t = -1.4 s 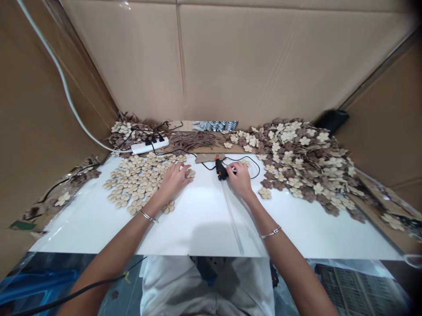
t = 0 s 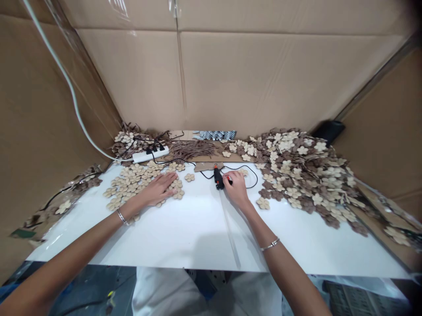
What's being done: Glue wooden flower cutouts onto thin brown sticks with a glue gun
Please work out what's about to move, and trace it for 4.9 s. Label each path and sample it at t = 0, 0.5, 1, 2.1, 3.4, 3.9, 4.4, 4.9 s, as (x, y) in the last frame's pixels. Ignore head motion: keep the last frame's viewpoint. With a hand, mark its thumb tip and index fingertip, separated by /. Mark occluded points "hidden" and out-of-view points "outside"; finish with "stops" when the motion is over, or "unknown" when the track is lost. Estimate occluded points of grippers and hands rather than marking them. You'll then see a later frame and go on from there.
light wooden flower cutout: (190, 177) (190, 177) (190, 177) (190, 177) hidden (198, 186) stops
left hand: (175, 190)/(177, 174) (178, 184)/(177, 170) (173, 176)/(168, 165) (184, 194)/(186, 178) unknown
right hand: (226, 177)/(222, 178) (226, 177)/(222, 178) (226, 177)/(222, 178) (228, 182)/(223, 176) (220, 186)/(219, 184) (216, 188)/(220, 190) stops

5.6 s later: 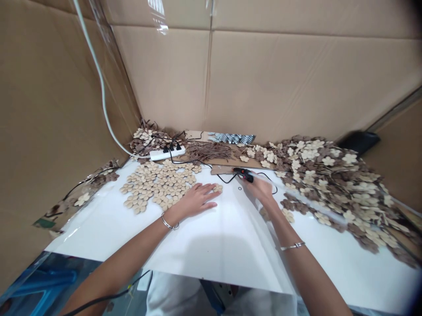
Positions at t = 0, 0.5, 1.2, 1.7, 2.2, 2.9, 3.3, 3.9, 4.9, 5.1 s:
black hot glue gun: (245, 175) (241, 183) (239, 183) (246, 185) stops
thin brown stick: hidden hidden hidden (246, 204) (229, 184) (230, 194) (223, 193) (226, 199) (225, 200) (223, 200)
left hand: (216, 205)/(222, 193) (214, 200)/(216, 194) (207, 152)/(208, 154) (228, 179)/(226, 182) (215, 181)/(217, 175) (221, 189)/(223, 187) (223, 185)/(223, 187) (221, 183)/(222, 186) (222, 184)/(220, 191) (220, 185)/(218, 191)
right hand: (245, 179)/(247, 179) (253, 187)/(248, 177) (253, 177)/(249, 174) (243, 180)/(232, 180) (235, 186)/(230, 191) (230, 189)/(227, 194) (230, 187)/(228, 191) (227, 189)/(224, 192) (225, 190)/(220, 193) (225, 190)/(220, 193)

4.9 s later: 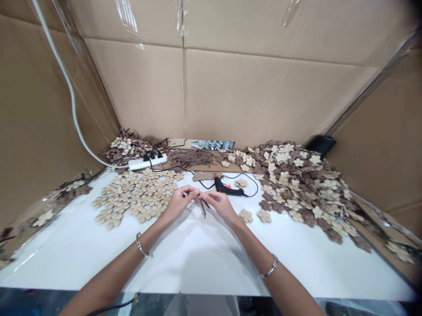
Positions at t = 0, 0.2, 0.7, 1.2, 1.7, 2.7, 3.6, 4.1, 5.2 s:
thin brown stick: (203, 205) (201, 206) (193, 195) (197, 203) (201, 208) (203, 202) (203, 205) stops
left hand: (199, 190)/(199, 197) (198, 191)/(197, 197) (192, 184)/(190, 191) (196, 188)/(193, 195) (199, 192)/(196, 201) (199, 207)/(203, 193) (196, 198)/(196, 199) stops
right hand: (202, 196)/(198, 199) (202, 195)/(198, 199) (199, 199)/(193, 205) (202, 194)/(200, 195) (200, 197)/(197, 204) (200, 198)/(204, 204) stops

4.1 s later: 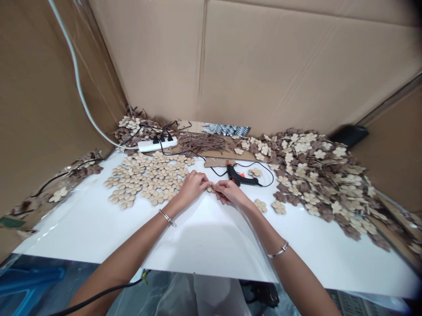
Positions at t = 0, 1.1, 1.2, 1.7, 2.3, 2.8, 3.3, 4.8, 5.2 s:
right hand: (214, 187)/(216, 192) (215, 187)/(218, 193) (218, 188)/(217, 189) (219, 193)/(211, 187) (219, 193)/(211, 187) (219, 194)/(210, 188) (220, 196)/(211, 190) (219, 181)/(217, 185) (218, 182)/(216, 186)

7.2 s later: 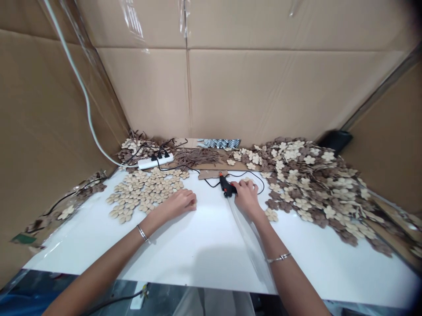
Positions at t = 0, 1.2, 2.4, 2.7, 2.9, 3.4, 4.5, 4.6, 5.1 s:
black hot glue gun: (228, 187) (225, 192) (223, 193) (230, 182) (229, 178) (228, 182) (229, 183) (229, 183) (234, 186)
left hand: (197, 206)/(193, 205) (203, 213)/(206, 205) (203, 213)/(205, 205) (203, 213)/(205, 205) (204, 213)/(205, 206) (201, 213)/(204, 207) (200, 159)/(199, 161) (199, 157)/(199, 160) (214, 172)/(211, 174)
right hand: (242, 194)/(232, 184) (222, 201)/(222, 197) (224, 202)/(225, 201) (226, 189)/(229, 191) (226, 183)/(229, 188) (232, 188)/(232, 184) (237, 183)/(233, 179) (237, 183)/(233, 179) (235, 177)/(230, 174)

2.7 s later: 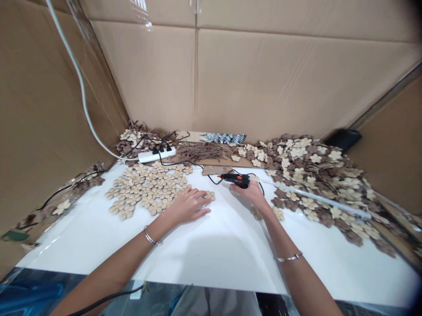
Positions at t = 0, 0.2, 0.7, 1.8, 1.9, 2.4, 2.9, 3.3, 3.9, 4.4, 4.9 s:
black hot glue gun: (237, 179) (236, 175) (235, 180) (237, 181) (238, 180) (247, 185) stops
thin brown stick: hidden hidden hidden hidden hidden (213, 175) (224, 183) (219, 192) (225, 191) (223, 193) (224, 196)
left hand: (209, 211)/(210, 203) (210, 211)/(210, 203) (207, 212)/(209, 205) (204, 154)/(203, 156) (204, 152)/(203, 155) (223, 169)/(219, 170) (217, 184)/(217, 183) (212, 185)/(213, 183) (216, 188)/(217, 185) (217, 187)/(215, 187) (216, 185)/(215, 186)
right hand: (232, 186)/(235, 188) (232, 180)/(234, 185) (238, 186)/(238, 181) (244, 181)/(240, 176) (244, 181)/(240, 177) (245, 175)/(240, 171) (234, 180)/(224, 185) (239, 177)/(231, 178) (224, 189)/(221, 192) stops

